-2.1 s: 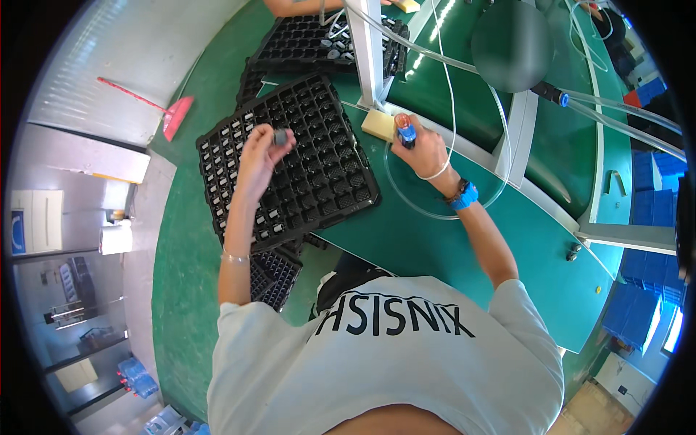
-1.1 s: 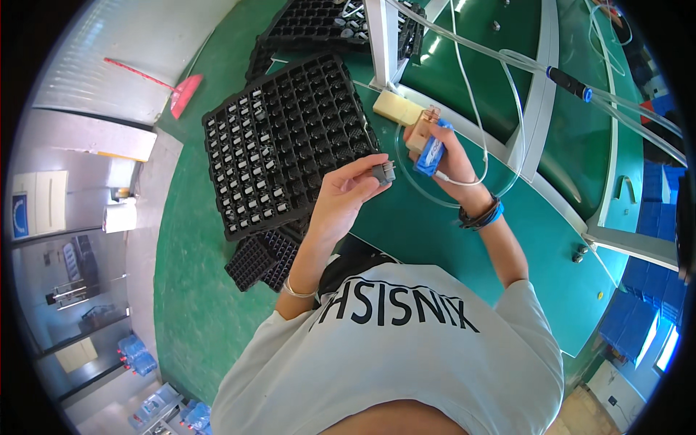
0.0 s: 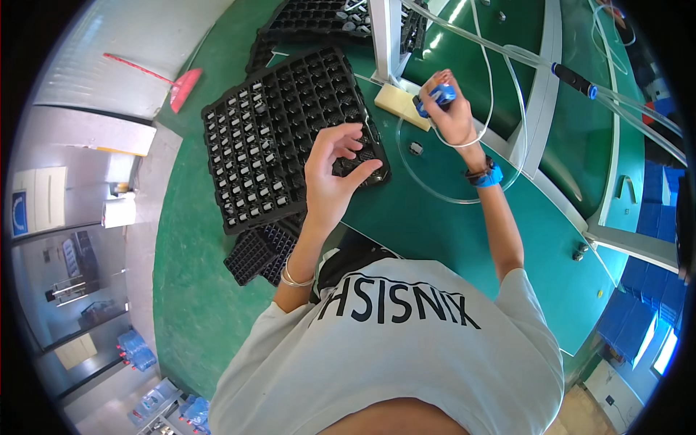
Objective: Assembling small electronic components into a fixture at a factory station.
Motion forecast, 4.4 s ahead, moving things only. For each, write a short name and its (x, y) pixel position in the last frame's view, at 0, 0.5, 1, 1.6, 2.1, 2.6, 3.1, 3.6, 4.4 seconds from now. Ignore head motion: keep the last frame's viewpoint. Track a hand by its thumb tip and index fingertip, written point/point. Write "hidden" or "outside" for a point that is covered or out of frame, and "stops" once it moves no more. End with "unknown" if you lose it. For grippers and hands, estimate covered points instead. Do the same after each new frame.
blue and tan corded test fixture: (438, 96) (416, 98) stops
small gray plug module: hidden hidden hidden (252, 92) (278, 113) (312, 133) (319, 143) (349, 172) (344, 175)
left hand: (382, 169)/(359, 128) (318, 162)/(309, 145) (246, 100)/(242, 91) (250, 90)/(246, 89) (265, 107)/(270, 112) (299, 135)/(309, 122) (305, 142)/(316, 132) (290, 196)/(271, 184) (350, 181)/(346, 167)
right hand: (424, 98)/(428, 87) (406, 103)/(415, 86) (407, 101)/(415, 91) (400, 108)/(414, 86) stops

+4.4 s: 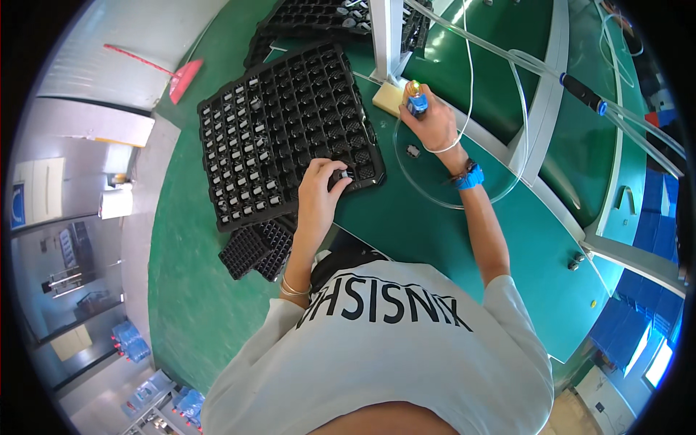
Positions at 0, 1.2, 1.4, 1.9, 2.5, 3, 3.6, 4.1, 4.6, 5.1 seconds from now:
blue and tan corded test fixture: (416, 100) (513, 65) (509, 65) (365, 130) (381, 164) (438, 96) (433, 101) (430, 99) (413, 98) (414, 103)
small gray plug module: (340, 175) (344, 179) (318, 180) (318, 173) (360, 194) (420, 106) hidden hidden hidden hidden
small gray plug module: hidden hidden hidden (267, 202) (267, 202) (269, 199) (271, 196) (300, 190) (401, 203) hidden
left hand: (345, 181)/(342, 167) (333, 178)/(350, 160) (314, 182)/(320, 166) (322, 185)/(307, 159) (363, 210)/(344, 183) (277, 197)/(271, 189) (266, 195)/(264, 194) (289, 186)/(293, 184) (391, 190)/(408, 194) (544, 338)/(565, 351)
right hand: (401, 108)/(415, 89) (498, 58)/(504, 52) (497, 59)/(508, 52) (364, 109)/(351, 105) (371, 158)/(360, 148) (424, 97)/(432, 82) (416, 106)/(426, 89) (412, 105)/(424, 91) (403, 105)/(415, 90) (400, 111)/(411, 95)

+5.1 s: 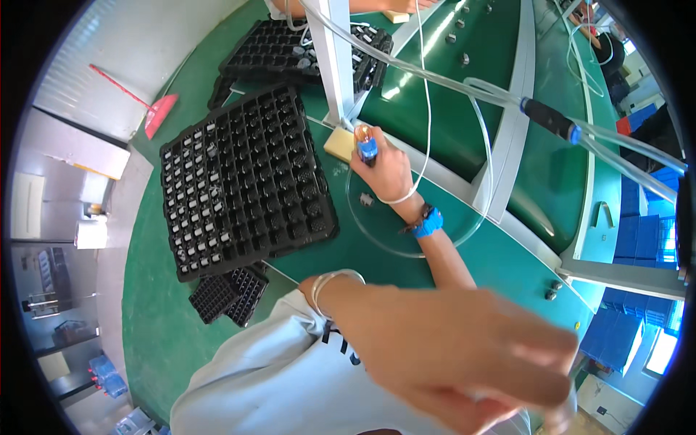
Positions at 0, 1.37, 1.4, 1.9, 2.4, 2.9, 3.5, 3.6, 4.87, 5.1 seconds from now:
blue and tan corded test fixture: (367, 145) (368, 144) (367, 143) (367, 143) (366, 143) (367, 145) (462, 86) (469, 84) (350, 232) (350, 231)
small gray plug module: hidden hidden hidden hidden hidden (427, 221) (290, 256) (288, 249) (319, 262) (317, 260)
left hand: (490, 421)/outside (481, 388)/(501, 359) (481, 387)/(501, 359) (477, 388)/(504, 359) (479, 386)/(504, 354) (423, 235)/(444, 201) (301, 262)/(303, 243) (286, 251)/(300, 232) (328, 270)/(314, 254) (334, 272)/(317, 242)
right hand: (352, 154)/(363, 135) (351, 156)/(368, 127) (350, 156)/(368, 127) (350, 157)/(368, 127) (348, 158)/(367, 126) (349, 158)/(369, 127) (449, 87)/(461, 80) (454, 82)/(470, 76) (346, 217)/(333, 207) (345, 218)/(333, 212)

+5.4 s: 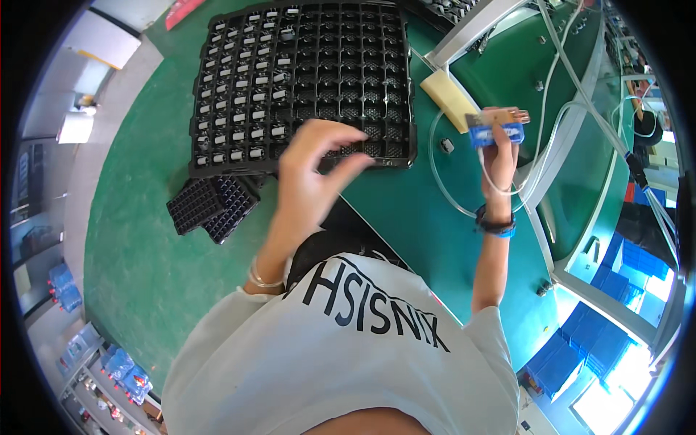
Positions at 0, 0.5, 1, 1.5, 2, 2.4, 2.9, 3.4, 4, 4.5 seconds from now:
blue and tan corded test fixture: (498, 128) (476, 101) (474, 101) (471, 99) (488, 119) (483, 148) (473, 155) (449, 172) (477, 103) (471, 100)
small gray plug module: (474, 123) (458, 104) (461, 110) (465, 116) (468, 122) (467, 153) hidden hidden (465, 145) (465, 145)
small gray plug module: (277, 130) (274, 131) (279, 122) (301, 138) (307, 156) (346, 153) (414, 178) (423, 189) (458, 108) (454, 103)
left hand: (363, 161)/(356, 136) (270, 129)/(267, 123) (266, 117)/(269, 117) (287, 130)/(291, 126) (295, 141)/(312, 142) (338, 131)/(369, 137) (410, 190)/(415, 153) (419, 206)/(420, 165) (267, 133)/(266, 117) (265, 131)/(264, 121)
right hand: (490, 126)/(487, 111) (456, 102)/(470, 90) (452, 100)/(471, 88) (452, 98)/(465, 91) (469, 115)/(474, 105) (470, 147)/(475, 139) (483, 142)/(463, 127) (455, 160)/(431, 142) (461, 104)/(475, 90) (450, 105)/(472, 87)

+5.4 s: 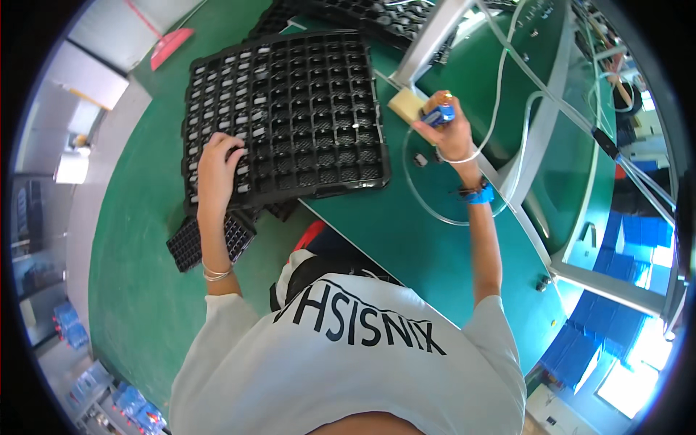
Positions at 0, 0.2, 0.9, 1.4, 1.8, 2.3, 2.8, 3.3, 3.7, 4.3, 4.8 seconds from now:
blue and tan corded test fixture: (440, 113) (446, 111) (509, 92) (403, 148) (400, 178) (396, 176) (401, 178) (396, 176) (458, 116) (442, 112) (438, 112)
small gray plug module: (237, 151) (242, 148) (290, 154) (364, 187) (376, 203) (378, 200) (378, 203) (375, 196) (437, 122) hidden hidden
left hand: (239, 149)/(237, 143) (237, 144)/(234, 143) (270, 156)/(286, 141) (362, 199)/(355, 174) (379, 213)/(366, 176) (378, 216)/(377, 191) (378, 215)/(378, 195) (382, 215)/(381, 175) (296, 160)/(291, 144) (254, 145)/(253, 129) (256, 138)/(252, 130)
right hand: (416, 122)/(437, 100) (429, 109)/(442, 100) (495, 85)/(508, 84) (413, 124)/(388, 121) (397, 168)/(376, 168) (401, 155)/(375, 160) (401, 166)/(379, 166) (399, 164)/(377, 163) (440, 116)/(444, 107) (425, 115)/(439, 102) (423, 113)/(435, 100)

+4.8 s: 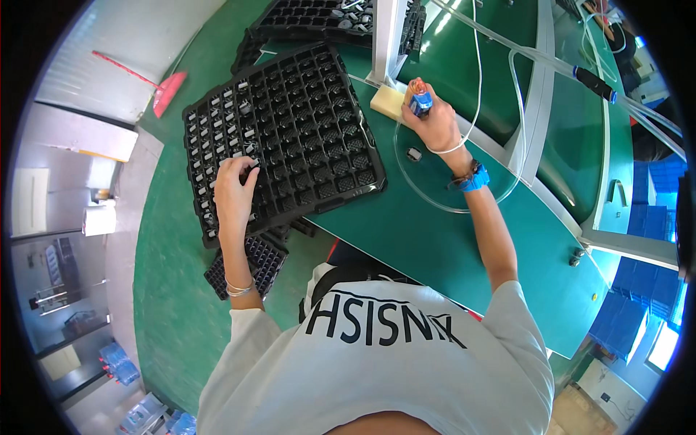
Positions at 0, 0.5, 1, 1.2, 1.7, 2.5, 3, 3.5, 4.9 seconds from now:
blue and tan corded test fixture: (421, 100) (423, 102) (418, 99) (426, 98) (427, 100) (396, 119) (383, 158) (392, 151) (421, 101)
small gray plug module: hidden hidden hidden hidden (412, 115) (381, 145) hidden hidden (381, 129)
small gray plug module: hidden hidden hidden (238, 162) (249, 154) (336, 177) (362, 191) (370, 185) (424, 116)
left hand: (253, 171)/(248, 163) (256, 159)/(253, 153) (248, 159)/(246, 156) (242, 161)/(239, 157) (238, 155)/(238, 156) (331, 187)/(331, 159) (376, 207)/(355, 182) (388, 206)/(349, 152) (241, 148)/(238, 138)
right hand: (405, 106)/(414, 89) (407, 105)/(416, 86) (407, 107)/(415, 87) (408, 105)/(417, 89) (407, 109)/(410, 100) (381, 127)/(382, 110) (382, 148)/(360, 148) (395, 139)/(369, 132) (406, 110)/(418, 85)

